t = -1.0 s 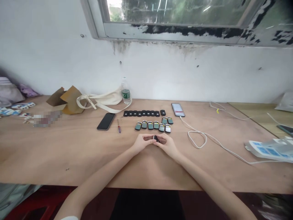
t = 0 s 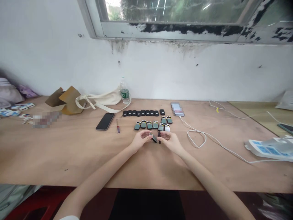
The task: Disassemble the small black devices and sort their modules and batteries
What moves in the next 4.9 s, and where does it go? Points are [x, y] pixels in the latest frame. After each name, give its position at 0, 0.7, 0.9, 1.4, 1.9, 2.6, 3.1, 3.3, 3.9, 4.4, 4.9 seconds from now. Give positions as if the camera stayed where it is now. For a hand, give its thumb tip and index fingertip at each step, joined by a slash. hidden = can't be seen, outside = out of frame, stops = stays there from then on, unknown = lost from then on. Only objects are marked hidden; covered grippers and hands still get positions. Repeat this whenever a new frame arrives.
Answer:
black key fob body with green board: [154, 139] [154, 143] [164, 120] [167, 111] [165, 111] hidden hidden hidden hidden [172, 115] [172, 115]
black back cover with white sticker: [159, 137] [160, 143] [159, 142] [159, 142] [159, 142] [159, 142] [159, 142] [160, 116] [162, 111] stops
black key fob body with silver trim: [162, 112] [162, 112] [162, 112] [162, 112] [162, 112] [164, 112] [167, 113] [167, 113] [170, 108] [163, 118] [152, 137]
left hand: [153, 136]/[151, 133] [152, 136]/[156, 137] [150, 132]/[155, 134] [150, 134]/[153, 133] [150, 134]/[153, 134] [156, 142]/[159, 136] [162, 143]/[165, 142] [165, 120]/[165, 114] [164, 116]/[167, 105] [161, 116]/[165, 118] [153, 138]/[152, 133]
right hand: [157, 138]/[159, 134] [153, 149]/[153, 132] [160, 125]/[165, 113] [166, 116]/[166, 106] [163, 116]/[160, 108] [165, 116]/[161, 109] [167, 117]/[164, 110] [167, 117]/[164, 110] [169, 113]/[168, 104] [161, 124]/[164, 113] [154, 141]/[153, 137]

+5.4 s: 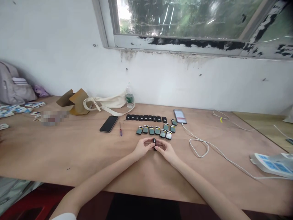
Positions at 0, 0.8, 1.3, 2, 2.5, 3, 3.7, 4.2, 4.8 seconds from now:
left hand: [157, 144]/[155, 139] [159, 150]/[158, 144] [159, 152]/[158, 144] [160, 150]/[159, 142] [155, 143]/[159, 141] [156, 147]/[159, 144] [156, 147]/[158, 142] stops

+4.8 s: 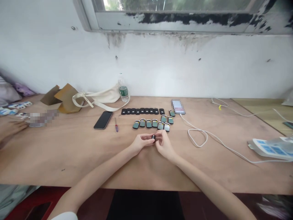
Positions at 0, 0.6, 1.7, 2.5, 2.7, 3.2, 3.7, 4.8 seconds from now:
left hand: [155, 140]/[155, 135] [151, 132]/[153, 135] [156, 144]/[156, 137] [153, 140]/[158, 142] [152, 138]/[154, 136] [152, 139]/[152, 134] [153, 140]/[154, 136] [155, 145]/[155, 136]

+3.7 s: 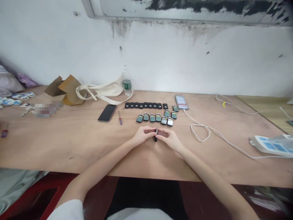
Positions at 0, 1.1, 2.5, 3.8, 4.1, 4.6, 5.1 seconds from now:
black key fob body with silver trim: [156, 134] [158, 131] [156, 133] [150, 128] [148, 127] [151, 131] [152, 134]
left hand: [157, 134]/[157, 130] [159, 138]/[159, 130] [157, 134]/[158, 133] [149, 124]/[154, 127] [146, 122]/[151, 125] [149, 125]/[154, 130] [152, 126]/[156, 133]
right hand: [156, 136]/[155, 130] [159, 132]/[158, 129] [157, 137]/[156, 132] [161, 129]/[161, 124] [163, 128]/[162, 124] [159, 135]/[154, 133] [157, 139]/[152, 138]

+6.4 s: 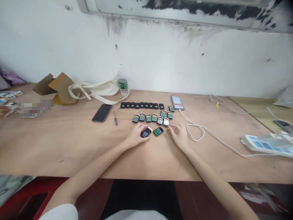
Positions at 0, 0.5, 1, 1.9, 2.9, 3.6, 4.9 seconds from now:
black back cover: [160, 131] [161, 132] [158, 135] [156, 138] [165, 129] [160, 130] hidden
green circuit board: [157, 131] [158, 131] [156, 136] [156, 138] [154, 139] [155, 142] [150, 135]
left hand: [150, 137]/[150, 126] [151, 136]/[153, 127] [158, 142]/[159, 131] [157, 138]/[160, 138] [152, 135]/[157, 136] [154, 132]/[157, 141] [150, 132]/[152, 134]
right hand: [169, 128]/[168, 126] [160, 135]/[160, 128] [158, 139]/[160, 127] [158, 144]/[158, 131] [164, 132]/[165, 125] [157, 139]/[156, 139] [154, 137]/[149, 134]

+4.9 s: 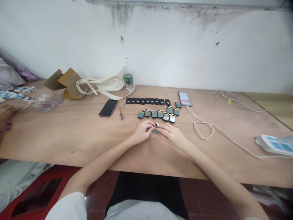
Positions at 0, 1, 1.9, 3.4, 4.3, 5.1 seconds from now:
black key fob body with silver trim: [154, 126] [155, 130] [156, 131] stops
left hand: [156, 128]/[157, 130] [156, 135]/[158, 127] stops

